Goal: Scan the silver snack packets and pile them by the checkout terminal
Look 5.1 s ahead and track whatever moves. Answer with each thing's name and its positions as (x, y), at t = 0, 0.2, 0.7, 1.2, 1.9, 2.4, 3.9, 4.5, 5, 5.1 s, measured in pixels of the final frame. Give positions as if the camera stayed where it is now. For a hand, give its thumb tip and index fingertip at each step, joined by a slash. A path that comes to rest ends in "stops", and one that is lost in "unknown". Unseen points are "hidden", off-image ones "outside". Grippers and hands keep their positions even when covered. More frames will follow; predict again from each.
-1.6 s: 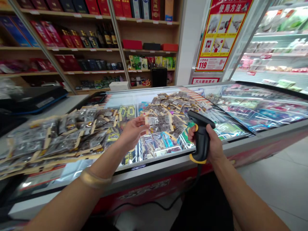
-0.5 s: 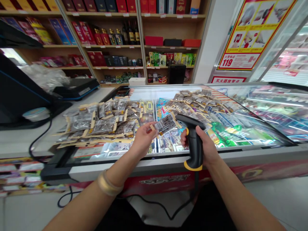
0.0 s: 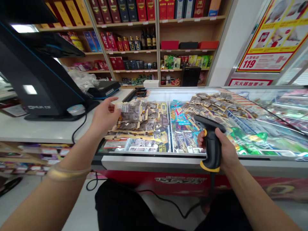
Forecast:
black and yellow barcode scanner: (212, 142) (199, 144) (237, 137) (258, 140) (261, 140) (261, 141) (212, 140) (254, 143) stops
silver snack packet: hidden hidden hidden (213, 121) (220, 118) (222, 117) (127, 109) hidden hidden hidden
left hand: (122, 110)/(121, 100) (128, 118)/(127, 112) (168, 114)/(168, 108) (218, 128)/(208, 118) (215, 120)/(213, 115) (215, 120)/(213, 115) (127, 106)/(125, 100) (217, 131)/(205, 124) (211, 127)/(207, 127) (207, 120)/(205, 123)
right hand: (214, 128)/(203, 136) (201, 129)/(191, 138) (243, 124)/(227, 132) (266, 126)/(246, 133) (271, 128)/(250, 134) (272, 129)/(250, 135) (217, 128)/(205, 135) (264, 130)/(244, 137) (265, 134)/(244, 138) (265, 135)/(243, 139)

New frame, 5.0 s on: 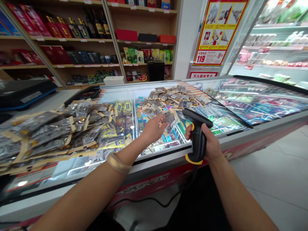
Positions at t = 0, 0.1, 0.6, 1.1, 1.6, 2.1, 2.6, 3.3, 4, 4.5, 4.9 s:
black and yellow barcode scanner: (198, 134) (198, 135) (191, 139) (192, 139) (139, 137) (133, 141) (188, 124) (191, 130) (188, 136) (186, 133) (142, 135)
silver snack packet: (168, 119) (167, 119) (161, 110) (159, 108) (29, 100) (37, 124) hidden hidden hidden hidden hidden
silver snack packet: hidden hidden hidden hidden hidden hidden hidden (167, 114) (156, 110) (141, 101) (41, 117)
left hand: (168, 123)/(164, 124) (163, 118)/(161, 121) (158, 113)/(155, 115) (153, 111)/(150, 112) (12, 109)/(14, 100) (29, 119)/(31, 111) (143, 112)/(144, 107) (164, 114)/(160, 117) (151, 106)/(148, 111) (134, 100)/(132, 102) (44, 112)/(45, 108)
right hand: (203, 124)/(191, 131) (203, 125)/(190, 132) (192, 130)/(184, 134) (194, 129)/(185, 134) (135, 124)/(132, 133) (128, 127)/(126, 138) (190, 111)/(181, 120) (192, 117)/(183, 126) (186, 123)/(181, 133) (187, 119)/(179, 130) (140, 120)/(134, 133)

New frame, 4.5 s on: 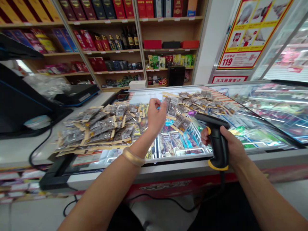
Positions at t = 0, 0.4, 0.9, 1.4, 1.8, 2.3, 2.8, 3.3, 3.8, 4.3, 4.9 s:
black and yellow barcode scanner: (217, 140) (173, 136) (174, 137) (216, 132) (216, 137) (217, 137) (216, 137) (181, 127) (146, 129) (169, 123) (207, 115)
silver snack packet: (170, 105) (96, 112) (98, 117) hidden hidden hidden hidden hidden hidden hidden hidden
silver snack packet: hidden hidden hidden (179, 121) (183, 121) (184, 117) (182, 118) (116, 97) (97, 115) hidden hidden
left hand: (163, 103)/(162, 104) (99, 108)/(98, 105) (106, 113)/(103, 105) (164, 112)/(162, 108) (182, 126)/(175, 122) (182, 125)/(178, 122) (181, 124)/(179, 120) (117, 103)/(112, 91) (110, 117)/(106, 108) (111, 109)/(105, 98) (177, 116)/(166, 114)
right hand: (220, 125)/(208, 136) (173, 122)/(165, 134) (173, 123)/(167, 134) (220, 119)/(207, 127) (219, 124)/(206, 132) (221, 125)/(208, 133) (221, 126)/(209, 134) (183, 111)/(173, 122) (143, 115)/(141, 126) (168, 109)/(162, 120) (207, 103)/(200, 113)

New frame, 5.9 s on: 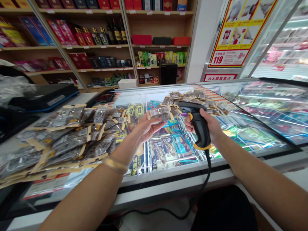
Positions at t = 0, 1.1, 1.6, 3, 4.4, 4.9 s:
black and yellow barcode scanner: (199, 124) (198, 128) (172, 128) (204, 119) (198, 134) (198, 134)
silver snack packet: (161, 114) (161, 115) (98, 106) hidden hidden hidden
silver snack packet: hidden hidden hidden (163, 112) (159, 116) (159, 118)
left hand: (163, 119)/(156, 113) (165, 121)/(157, 119) (100, 109)/(92, 97) (161, 115)/(159, 109) (159, 119)/(153, 122) (159, 119)/(155, 123)
right hand: (199, 108)/(191, 121) (196, 112)/(189, 124) (171, 111)/(164, 125) (205, 105)/(196, 116) (192, 121)/(188, 133) (191, 122)/(188, 135)

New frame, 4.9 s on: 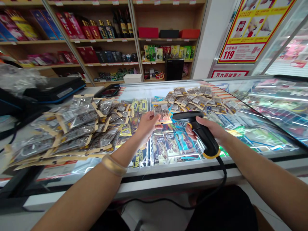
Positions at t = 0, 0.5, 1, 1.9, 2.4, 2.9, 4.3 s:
black and yellow barcode scanner: (202, 132) (190, 127) (144, 134) (183, 120) (207, 114) (200, 125) (163, 136)
silver snack packet: (163, 113) (142, 98) (87, 115) hidden hidden hidden hidden
silver snack packet: hidden hidden hidden hidden (168, 100) (155, 113) (88, 127)
left hand: (162, 115)/(158, 118) (137, 103)/(133, 95) (75, 118)/(73, 108) (98, 95)/(92, 89) (166, 106)/(159, 104) (154, 113)/(157, 111) (77, 123)/(84, 115)
right hand: (195, 118)/(192, 131) (187, 111)/(179, 125) (137, 117)/(134, 133) (183, 103)/(175, 117) (207, 100)/(199, 111) (195, 111)/(190, 123) (158, 121)/(156, 134)

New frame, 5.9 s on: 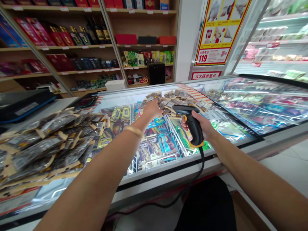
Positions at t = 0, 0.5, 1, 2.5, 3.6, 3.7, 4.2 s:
black and yellow barcode scanner: (193, 124) (193, 126) (190, 133) (144, 143) (172, 122) (182, 119) (214, 123)
silver snack packet: (163, 107) (160, 106) hidden outside hidden hidden hidden
right hand: (191, 111)/(185, 122) (191, 112)/(185, 124) (184, 120)/(181, 132) (137, 129)/(139, 141) (170, 107)/(165, 121) (181, 105)/(175, 119) (212, 109)/(204, 120)

